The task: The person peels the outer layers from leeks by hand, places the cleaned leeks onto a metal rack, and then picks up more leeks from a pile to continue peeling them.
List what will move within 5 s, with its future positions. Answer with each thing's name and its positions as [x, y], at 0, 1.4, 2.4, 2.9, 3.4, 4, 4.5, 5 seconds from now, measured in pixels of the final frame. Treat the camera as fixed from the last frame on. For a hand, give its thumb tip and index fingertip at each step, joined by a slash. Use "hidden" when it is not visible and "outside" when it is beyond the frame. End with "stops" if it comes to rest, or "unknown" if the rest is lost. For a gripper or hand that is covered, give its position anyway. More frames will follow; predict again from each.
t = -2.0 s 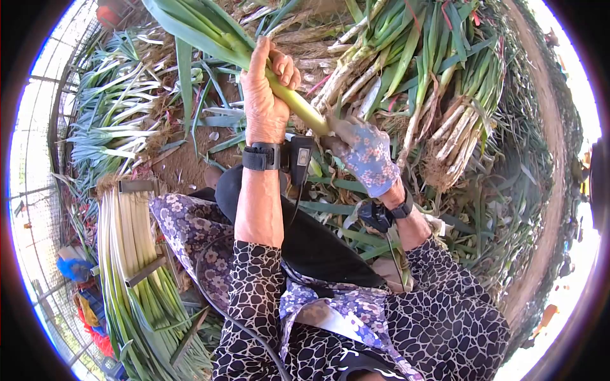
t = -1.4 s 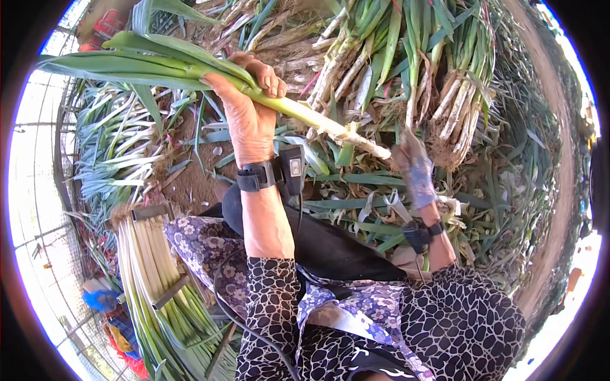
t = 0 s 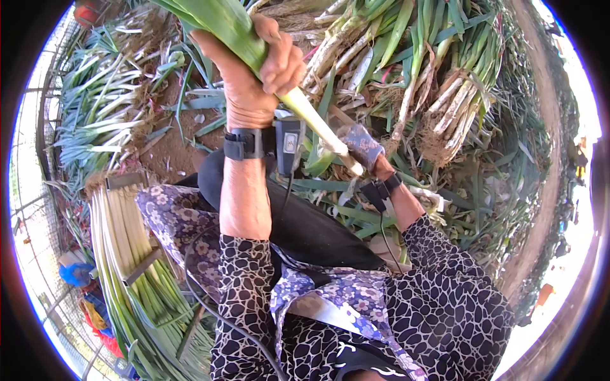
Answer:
leek with white stalk and green leaves: [269, 69] [239, 58] [245, 76] [213, 67] [171, 135] [146, 165] stops
left hand: [184, 44]/[270, 39] [211, 24]/[203, 28] [186, 19]/[211, 23] [179, 34]/[196, 38] [113, 122]/[149, 108] [89, 169]/[122, 131] [86, 174]/[117, 136] [87, 179]/[109, 153]
right hand: [340, 146]/[336, 142] [333, 147]/[338, 143] [361, 164]/[357, 158] [400, 185]/[403, 166] [322, 121]/[318, 113] [294, 148]/[287, 124] [346, 126]/[345, 114] [330, 163]/[313, 154]

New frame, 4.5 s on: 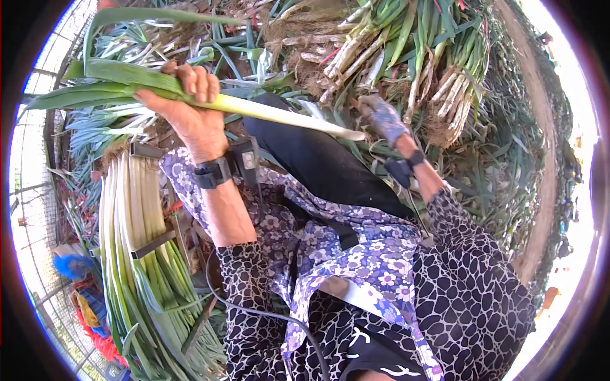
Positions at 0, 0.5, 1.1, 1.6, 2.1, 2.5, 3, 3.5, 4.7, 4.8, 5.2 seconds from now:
leek with white stalk and green leaves: [198, 98] [190, 109] [188, 105] [185, 115] [180, 127] [185, 132] [183, 129] [183, 123] [176, 98] [185, 92] [179, 96]
left hand: [131, 95]/[177, 64] [122, 112]/[155, 89] [117, 112]/[150, 83] [111, 123]/[140, 97] [106, 142]/[130, 113] [105, 151]/[128, 122] [106, 146]/[129, 119] [117, 126]/[143, 105] [143, 99]/[158, 91] [145, 97]/[160, 92] [141, 105]/[157, 90]
right hand: [362, 107]/[360, 98] [354, 128]/[340, 119] [319, 114]/[315, 91] [364, 104]/[361, 94] [330, 143]/[324, 135] [367, 130]/[370, 129] [359, 143]/[352, 122] [377, 124]/[375, 104] [330, 101]/[322, 81] [369, 102]/[363, 85] [405, 122]/[407, 97]

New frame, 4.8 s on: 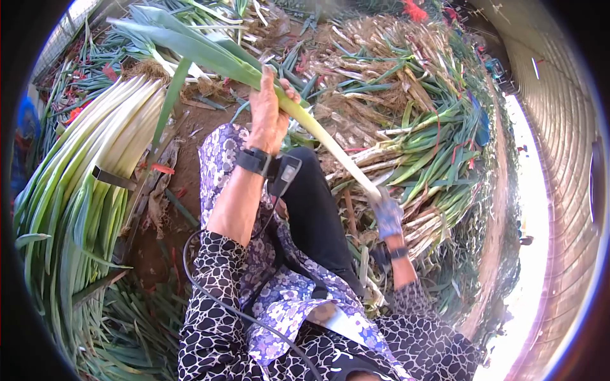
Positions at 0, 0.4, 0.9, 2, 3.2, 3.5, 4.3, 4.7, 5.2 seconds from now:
leek with white stalk and green leaves: [276, 93] [274, 92] outside hidden hidden hidden hidden hidden hidden
thick leek with broad green leaves: hidden hidden hidden [413, 144] [410, 192] [420, 219] [400, 149] [397, 146] [385, 141]
left hand: [268, 67]/[274, 75] [259, 68]/[276, 72] [284, 66]/[284, 64] [394, 132]/[394, 136] [404, 164]/[400, 165] [421, 226]/[417, 217] [399, 171]/[399, 159] [404, 159]/[399, 144] [389, 160]/[388, 160]
right hand: [375, 202]/[378, 188] [394, 228]/[404, 212] [298, 75]/[301, 69] [364, 157]/[362, 159] [376, 231]/[376, 232] [392, 279]/[398, 275] [356, 212]/[357, 207] [374, 215]/[380, 214] [371, 207]/[376, 201]

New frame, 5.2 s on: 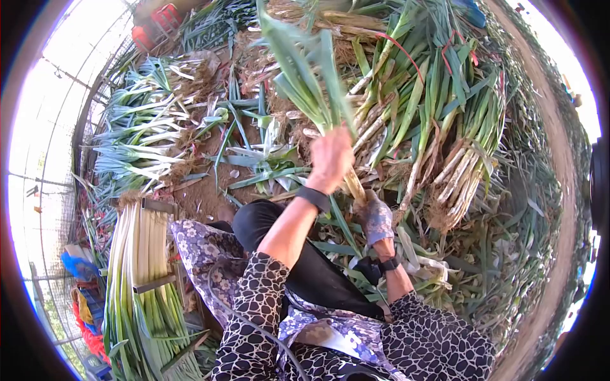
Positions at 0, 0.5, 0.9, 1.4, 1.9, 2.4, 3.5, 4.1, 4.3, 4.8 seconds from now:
thick leek with broad green leaves: [330, 124] [328, 134] [326, 135] [308, 126] [289, 124] [292, 139] [290, 123] [292, 125] [292, 134] [290, 116]
left hand: [346, 141]/[345, 141] [341, 138]/[319, 132] [297, 118]/[303, 129] [294, 110]/[307, 111] [278, 107]/[300, 113] [262, 113]/[292, 118] [258, 117]/[300, 119] [256, 115]/[302, 121] [250, 116]/[294, 119] [277, 113]/[301, 115]
right hand: [359, 202]/[364, 190] [364, 205]/[372, 197] [371, 218]/[381, 203] [354, 206]/[365, 185] [371, 169]/[369, 171] [444, 270]/[447, 271] [338, 146]/[340, 137] [364, 190]/[365, 189] [396, 223]/[398, 223] [359, 198]/[360, 185]

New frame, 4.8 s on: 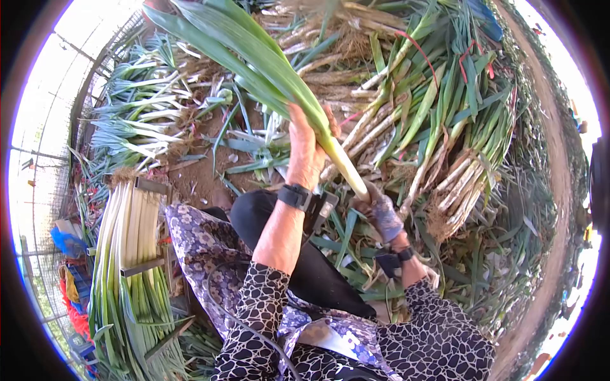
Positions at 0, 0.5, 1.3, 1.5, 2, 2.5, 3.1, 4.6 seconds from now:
thick leek with broad green leaves: [303, 105] [301, 117] [309, 120] [313, 127] [301, 129] [289, 142] [278, 134] [300, 104]
left hand: [292, 100]/[316, 105] [255, 97]/[274, 94] [293, 93]/[294, 94] [279, 99]/[289, 99] [310, 99]/[306, 112] [264, 90]/[275, 97] [237, 92]/[258, 101] [301, 93]/[311, 98]
right hand: [364, 198]/[366, 185] [353, 220]/[365, 205] [349, 221]/[363, 207] [351, 215]/[364, 202] [347, 203]/[357, 181] [353, 229]/[351, 213] [408, 248]/[416, 232] [332, 158]/[342, 126]

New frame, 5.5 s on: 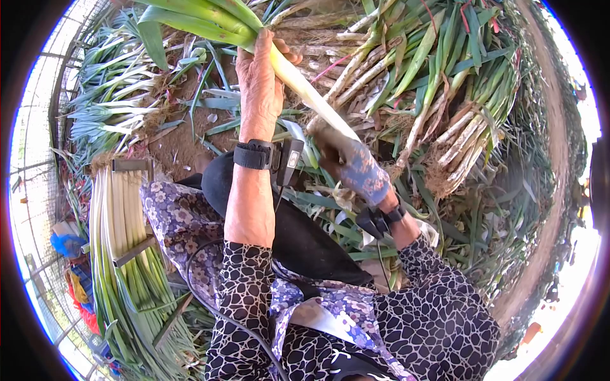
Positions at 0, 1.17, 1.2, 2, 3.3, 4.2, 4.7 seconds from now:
thick leek with broad green leaves: [272, 55] [264, 74] [264, 74] [246, 81] [285, 102] [266, 83] [260, 82]
left hand: [263, 32]/[273, 37] [270, 32]/[258, 45] [270, 33]/[257, 45] [242, 38]/[233, 60] [250, 45]/[255, 62] [245, 33]/[249, 62] [246, 41]/[248, 70]
right hand: [327, 156]/[323, 133] [348, 207]/[342, 188] [350, 209]/[344, 191] [378, 225]/[378, 211] [396, 262]/[397, 249] [380, 157]/[383, 143] [363, 138]/[359, 140]

